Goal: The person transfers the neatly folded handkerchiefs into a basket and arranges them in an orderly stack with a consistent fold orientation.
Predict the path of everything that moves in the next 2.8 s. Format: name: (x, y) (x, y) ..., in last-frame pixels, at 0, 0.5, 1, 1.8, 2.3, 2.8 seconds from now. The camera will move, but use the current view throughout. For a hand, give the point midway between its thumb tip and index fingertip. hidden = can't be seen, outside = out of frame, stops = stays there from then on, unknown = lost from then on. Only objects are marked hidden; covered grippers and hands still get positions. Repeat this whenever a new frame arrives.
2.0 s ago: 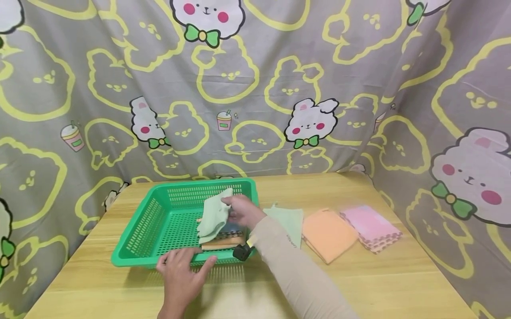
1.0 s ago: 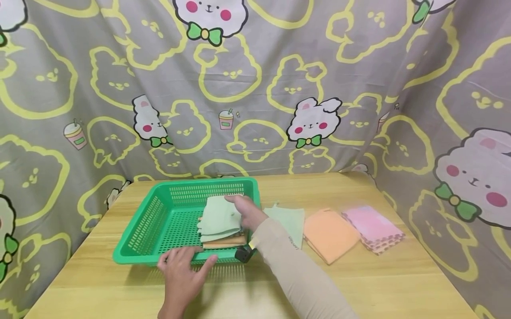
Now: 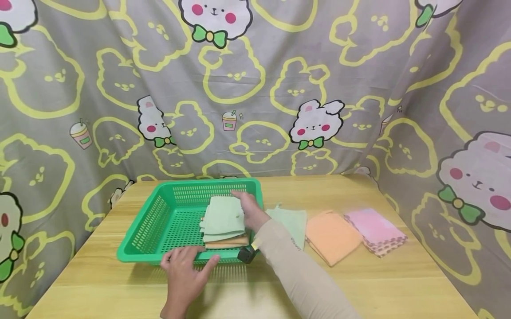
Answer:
light green folded handkerchief: (289, 224) (289, 224) (289, 224) (289, 224) (279, 214) (278, 207)
right hand: (232, 193) (237, 189) (239, 187) (264, 203) (269, 211) (290, 200)

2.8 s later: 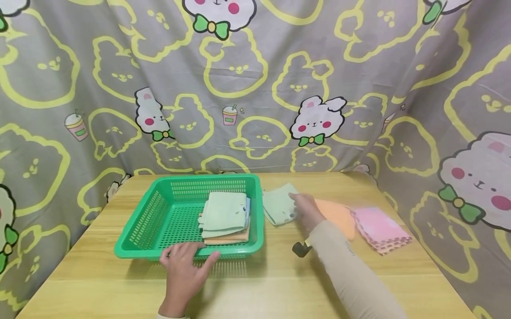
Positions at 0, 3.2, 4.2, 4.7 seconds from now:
light green folded handkerchief: (281, 205) (284, 196) (291, 183) (292, 177)
right hand: (291, 198) (294, 193) (299, 178) (299, 173)

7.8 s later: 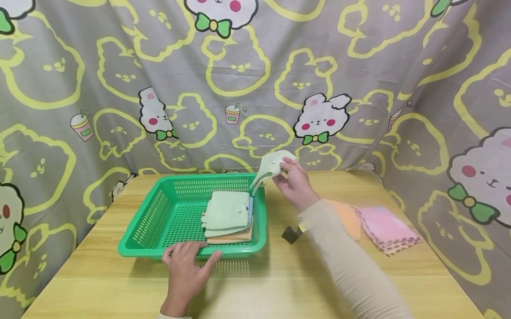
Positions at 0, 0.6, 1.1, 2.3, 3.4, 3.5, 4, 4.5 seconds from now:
light green folded handkerchief: (271, 167) (265, 169) (258, 174) (246, 181) (232, 189) (229, 190) (222, 207) (223, 208)
right hand: (281, 161) (274, 163) (268, 167) (256, 174) (243, 179) (241, 180) (231, 193) (234, 193)

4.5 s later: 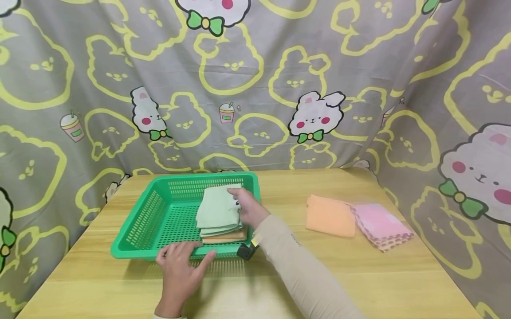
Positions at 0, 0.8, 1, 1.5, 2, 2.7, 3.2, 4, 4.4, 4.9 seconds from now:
orange folded handkerchief: (331, 216) (331, 216) (331, 216) (331, 216) (331, 216) (331, 216) (331, 216) (331, 216) (335, 215) (320, 198)
right hand: (229, 193) (228, 190) (229, 188) (237, 183) (238, 183) (237, 183) (256, 180) (306, 190) (312, 190) (302, 193)

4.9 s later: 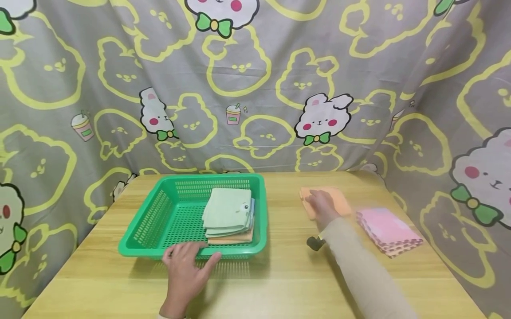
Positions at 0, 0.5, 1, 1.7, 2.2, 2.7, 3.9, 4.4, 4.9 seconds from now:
orange folded handkerchief: (327, 201) (332, 202) (327, 198) (327, 197) (325, 197) (322, 192) (315, 189) (313, 185) (313, 182)
right hand: (308, 196) (327, 191) (338, 193) (337, 202) (336, 199) (334, 197) (327, 186) (324, 182) (324, 179)

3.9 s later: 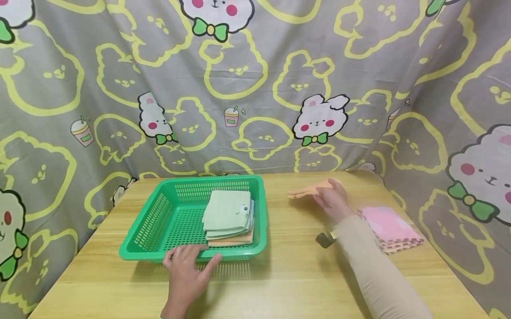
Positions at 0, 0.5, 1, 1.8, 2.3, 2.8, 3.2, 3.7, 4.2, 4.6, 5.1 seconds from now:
orange folded handkerchief: (314, 189) (311, 186) (312, 182) (310, 178) (307, 173) (302, 171) (297, 170) (294, 169) (288, 168) (284, 168) (278, 167)
right hand: (325, 185) (323, 182) (322, 179) (318, 174) (315, 168) (310, 166) (306, 165) (302, 165) (296, 163) (294, 162) (288, 162)

